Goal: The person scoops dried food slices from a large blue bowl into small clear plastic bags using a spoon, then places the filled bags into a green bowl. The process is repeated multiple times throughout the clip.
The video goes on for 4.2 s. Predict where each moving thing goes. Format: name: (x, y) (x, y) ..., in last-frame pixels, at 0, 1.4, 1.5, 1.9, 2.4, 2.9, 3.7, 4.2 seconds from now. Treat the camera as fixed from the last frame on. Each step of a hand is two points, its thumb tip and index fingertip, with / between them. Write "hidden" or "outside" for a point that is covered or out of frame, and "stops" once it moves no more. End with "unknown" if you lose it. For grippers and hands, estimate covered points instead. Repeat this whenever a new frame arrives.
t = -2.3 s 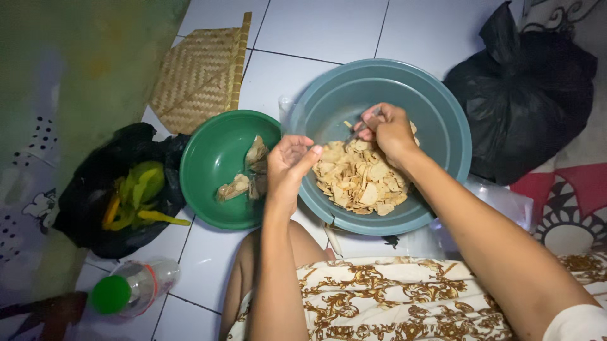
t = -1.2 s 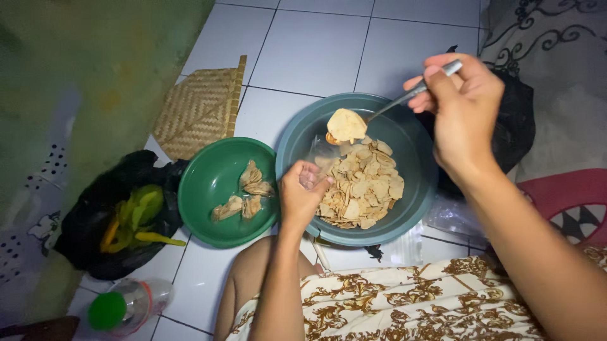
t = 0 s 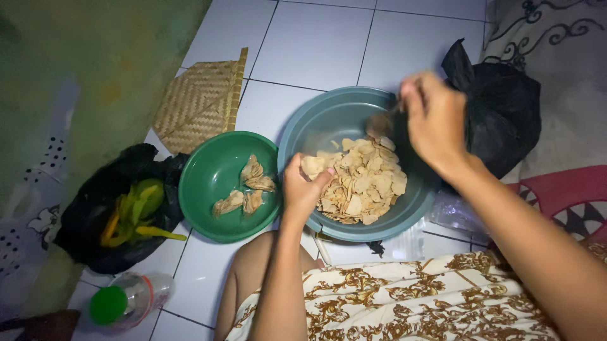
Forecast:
metal spoon: (391, 115) (383, 181) (386, 180) (415, 145) (418, 115) (404, 113) (405, 113) (407, 137)
small clear plastic bag: (316, 161) (298, 159) (299, 159) (322, 169) (341, 177) (338, 174) (335, 168) (335, 164)
left hand: (332, 171)/(319, 157) (320, 166)/(310, 151) (321, 168)/(311, 154) (340, 185)/(332, 166) (352, 200)/(348, 178) (351, 197)/(346, 172) (348, 186)/(341, 167) (346, 186)/(339, 164)
right hand: (405, 86)/(403, 85) (394, 161)/(390, 163) (400, 158)/(395, 160) (441, 120)/(437, 121) (450, 84)/(444, 80) (435, 80)/(431, 77) (442, 82)/(438, 80) (446, 108)/(442, 105)

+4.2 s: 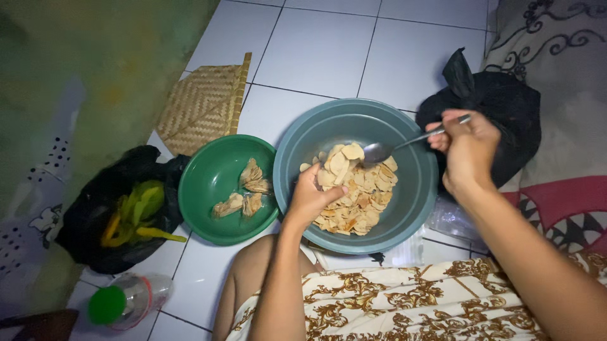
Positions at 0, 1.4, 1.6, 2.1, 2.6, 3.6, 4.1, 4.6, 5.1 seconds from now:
metal spoon: (409, 143) (360, 174) stops
small clear plastic bag: (337, 168) (334, 160) (335, 164) (327, 163) (324, 142) (336, 163) (351, 176) (354, 184) (335, 174)
left hand: (346, 189)/(340, 168) (347, 187)/(341, 165) (348, 189)/(344, 165) (346, 186)/(338, 165) (307, 160)/(313, 152) (305, 151)/(336, 142) (377, 193)/(366, 173) (377, 199)/(369, 185) (360, 186)/(348, 167)
right hand: (448, 115)/(444, 112) (359, 140)/(354, 127) (349, 142)/(346, 126) (349, 162)/(338, 150) (350, 134)/(342, 128) (357, 149)/(351, 141) (358, 155)/(356, 149) (366, 171)/(360, 169) (389, 154)/(386, 130)

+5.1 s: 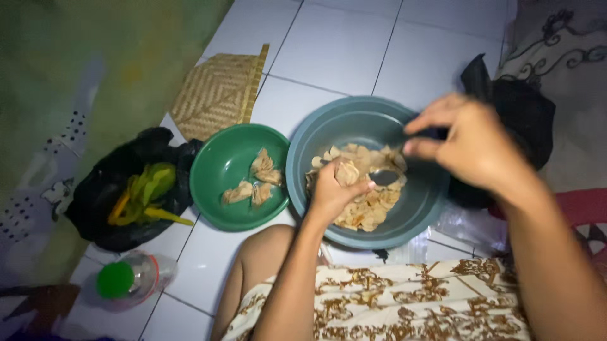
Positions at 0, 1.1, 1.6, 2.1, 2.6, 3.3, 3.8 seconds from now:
small clear plastic bag: (348, 171) (353, 185) (345, 184) (290, 160) (240, 164) (256, 167) (256, 167)
left hand: (371, 185)/(361, 166) (342, 163)/(349, 168) (333, 166)/(344, 163) (309, 173)/(289, 144) (249, 168)/(239, 158) (342, 153)/(339, 146) (353, 176)/(352, 170)
right hand: (406, 153)/(404, 130) (356, 180)/(354, 159) (345, 197)/(352, 181) (299, 150)/(305, 150) (408, 151)/(404, 145) (420, 261)/(416, 240) (419, 252)/(419, 252)

